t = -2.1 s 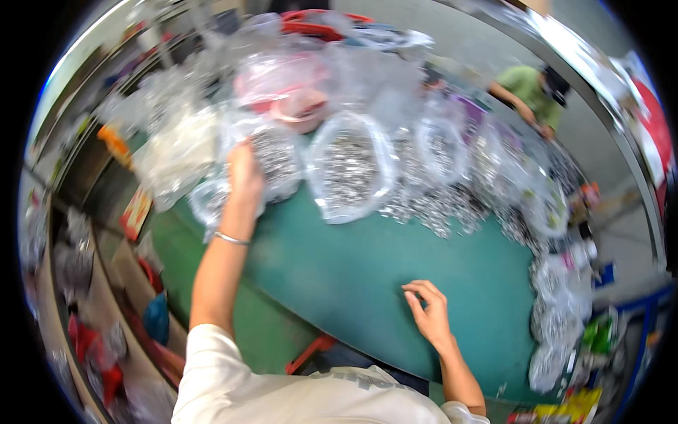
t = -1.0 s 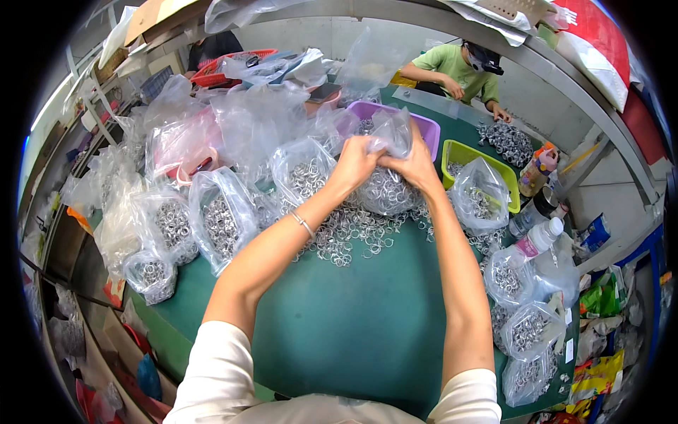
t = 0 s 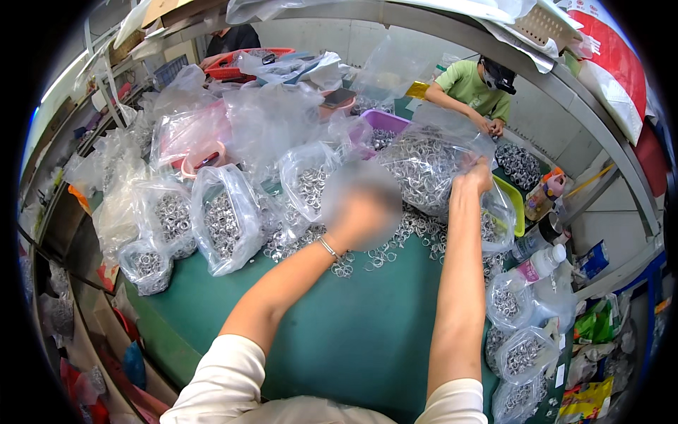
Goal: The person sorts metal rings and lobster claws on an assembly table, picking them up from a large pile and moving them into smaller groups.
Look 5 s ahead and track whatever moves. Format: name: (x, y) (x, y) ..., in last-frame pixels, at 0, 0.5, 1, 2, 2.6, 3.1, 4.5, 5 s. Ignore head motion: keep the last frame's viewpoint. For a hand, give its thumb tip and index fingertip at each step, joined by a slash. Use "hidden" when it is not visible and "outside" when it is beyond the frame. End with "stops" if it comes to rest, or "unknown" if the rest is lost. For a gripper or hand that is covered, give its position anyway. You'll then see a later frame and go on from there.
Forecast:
large clear bag of metal rings: (429, 161) (424, 163) (419, 165) (400, 175) (401, 181) stops
heap of loose silver rings: (381, 233) (380, 243) (380, 247) (375, 294) (364, 311) (369, 312) (374, 312) (383, 305)
left hand: (393, 215)/(381, 194) (394, 223)/(387, 197) (399, 255)/(395, 230) (392, 314)/(393, 290) (331, 265)/(321, 242) (346, 278)/(340, 257) (332, 330)/(342, 320) (357, 342)/(373, 318)
right hand: (480, 156)/(477, 154) (477, 153)/(473, 152) (478, 155)/(474, 153) (436, 157)/(436, 154) (387, 263)/(398, 247) (345, 269)/(349, 243) (386, 347)/(395, 323) (408, 330)/(404, 309)

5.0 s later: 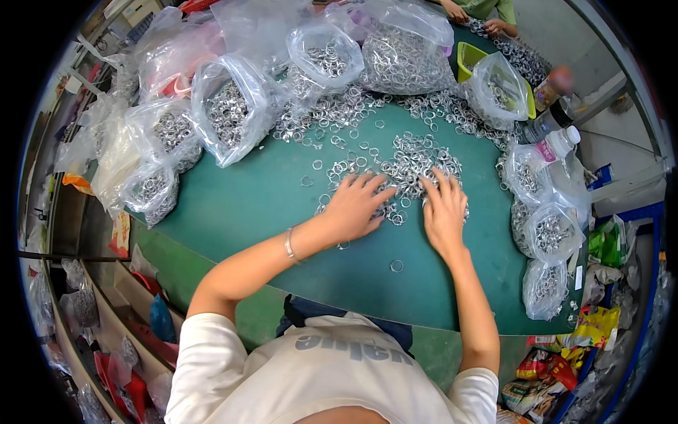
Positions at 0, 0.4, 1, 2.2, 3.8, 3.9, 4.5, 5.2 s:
heap of loose silver rings: (400, 180) (395, 188) (385, 180) (389, 182) (382, 185) stops
small bunch of silver rings: hidden hidden hidden (479, 262) (451, 260) (449, 261) (377, 273) (320, 258)
left hand: (379, 220)/(393, 190) (352, 250)/(362, 217) (375, 219)/(388, 202) (388, 251)/(406, 236) (364, 251)/(387, 240) (362, 255)/(387, 243) (349, 277)/(374, 255) (339, 281)/(342, 251)
right hand: (430, 202)/(424, 179) (413, 232)/(423, 207) (442, 236)/(453, 216) (474, 263)/(471, 254) (447, 261)/(447, 258) (446, 261)/(444, 259) (370, 279)/(376, 262) (359, 274)/(350, 251)

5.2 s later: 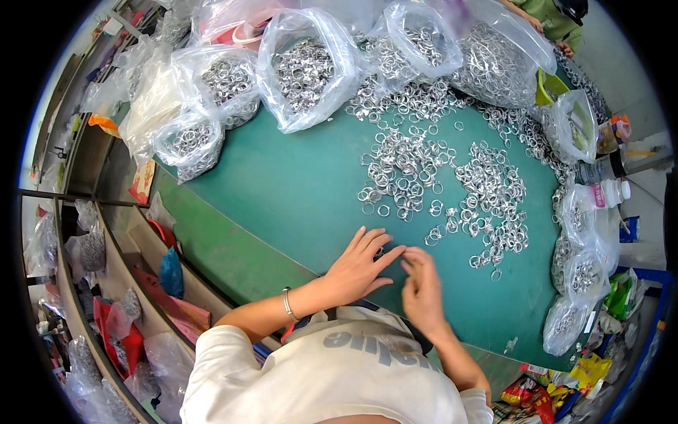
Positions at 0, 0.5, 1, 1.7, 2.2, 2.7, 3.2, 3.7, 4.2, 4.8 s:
small bunch of silver rings: (377, 252) (298, 177) (296, 168) stops
left hand: (387, 277)/(399, 248) (316, 186)/(318, 170) (366, 164)/(372, 156) (299, 180)/(314, 159) (334, 206)/(336, 186) (393, 168)/(408, 142) (378, 192)/(388, 183) (355, 208)/(357, 192) (348, 180)/(354, 165) (385, 174)/(387, 168)
right hand: (409, 275)/(407, 250) (393, 228)/(392, 212) (397, 170)/(400, 161) (464, 219)/(467, 216) (391, 226)/(400, 204) (427, 177)/(438, 157) (463, 215)/(465, 204) (345, 217)/(338, 205) (439, 160)/(444, 156) (434, 168)/(434, 161)

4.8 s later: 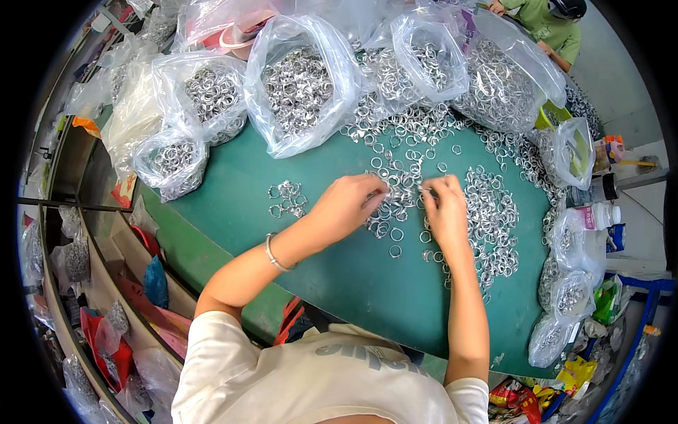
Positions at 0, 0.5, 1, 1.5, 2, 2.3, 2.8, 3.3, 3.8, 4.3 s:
heap of loose silver rings: (443, 210) (443, 210) (443, 210) (443, 210) (443, 210) (443, 210) (442, 213) (453, 216) stops
left hand: (377, 201)/(380, 195) (294, 203)/(300, 188) (324, 217)/(340, 197) (392, 205)/(399, 191) (380, 226)/(396, 209) (331, 220)/(338, 198) (300, 202)/(301, 187) (429, 221)/(445, 202) (435, 226)/(446, 218) (429, 230)/(443, 223)
right hand: (427, 192)/(428, 185) (323, 235)/(318, 217) (446, 218)/(446, 212) (454, 217)/(458, 213) (430, 237)/(442, 224) (354, 238)/(360, 214) (444, 243)/(464, 221) (448, 232)/(477, 205) (466, 261)/(473, 253) (465, 248)/(471, 246)

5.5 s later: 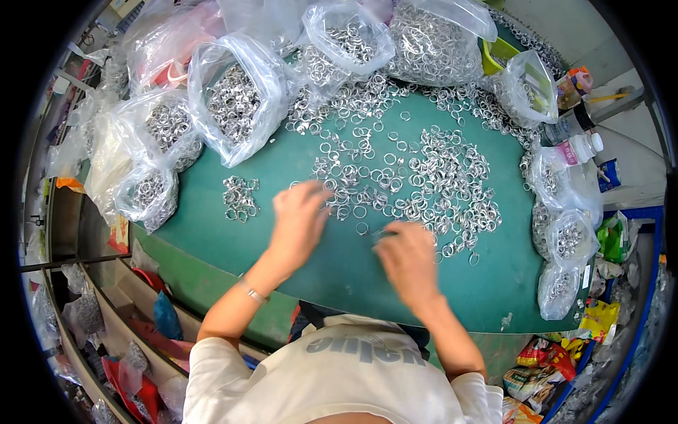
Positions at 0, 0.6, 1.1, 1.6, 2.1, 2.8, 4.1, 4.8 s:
left hand: (326, 210)/(330, 192) (400, 179)/(416, 164) (405, 175)/(425, 168) (442, 157)/(448, 156) (448, 162)/(452, 151) (417, 196)/(435, 206) (408, 214)/(417, 212) (377, 221)/(390, 213)
right hand: (385, 251)/(388, 244) (462, 201)/(469, 193) (506, 225)/(502, 220) (497, 194)/(496, 197) (463, 155)/(467, 148) (461, 206)/(454, 194) (455, 189)/(460, 185) (397, 227)/(396, 222)

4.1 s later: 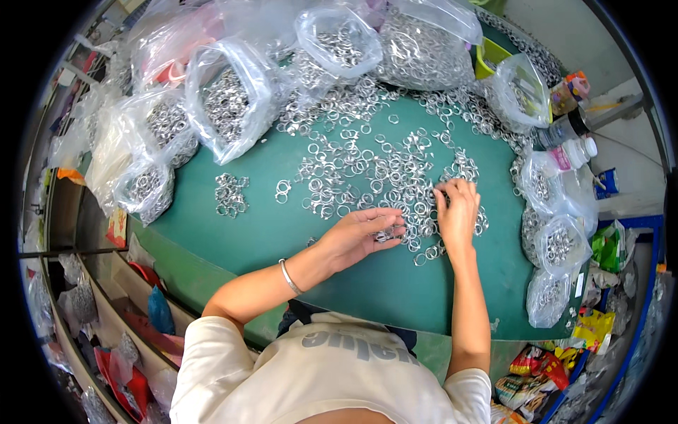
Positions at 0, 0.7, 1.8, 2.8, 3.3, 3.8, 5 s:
heap of loose silver rings: (392, 185) (392, 185) (391, 185) (392, 194) (378, 191) stops
left hand: (388, 215)/(399, 213) (357, 221)/(371, 214) (381, 242)/(399, 209) (380, 207)/(401, 201) (389, 247)/(409, 234) (383, 197)/(395, 182) (401, 303)/(416, 282)
right hand: (439, 191)/(444, 187) (377, 227)/(376, 222) (424, 242)/(429, 238) (442, 238)/(456, 222) (452, 216)/(458, 214) (473, 214)/(474, 210) (434, 249)/(438, 243)

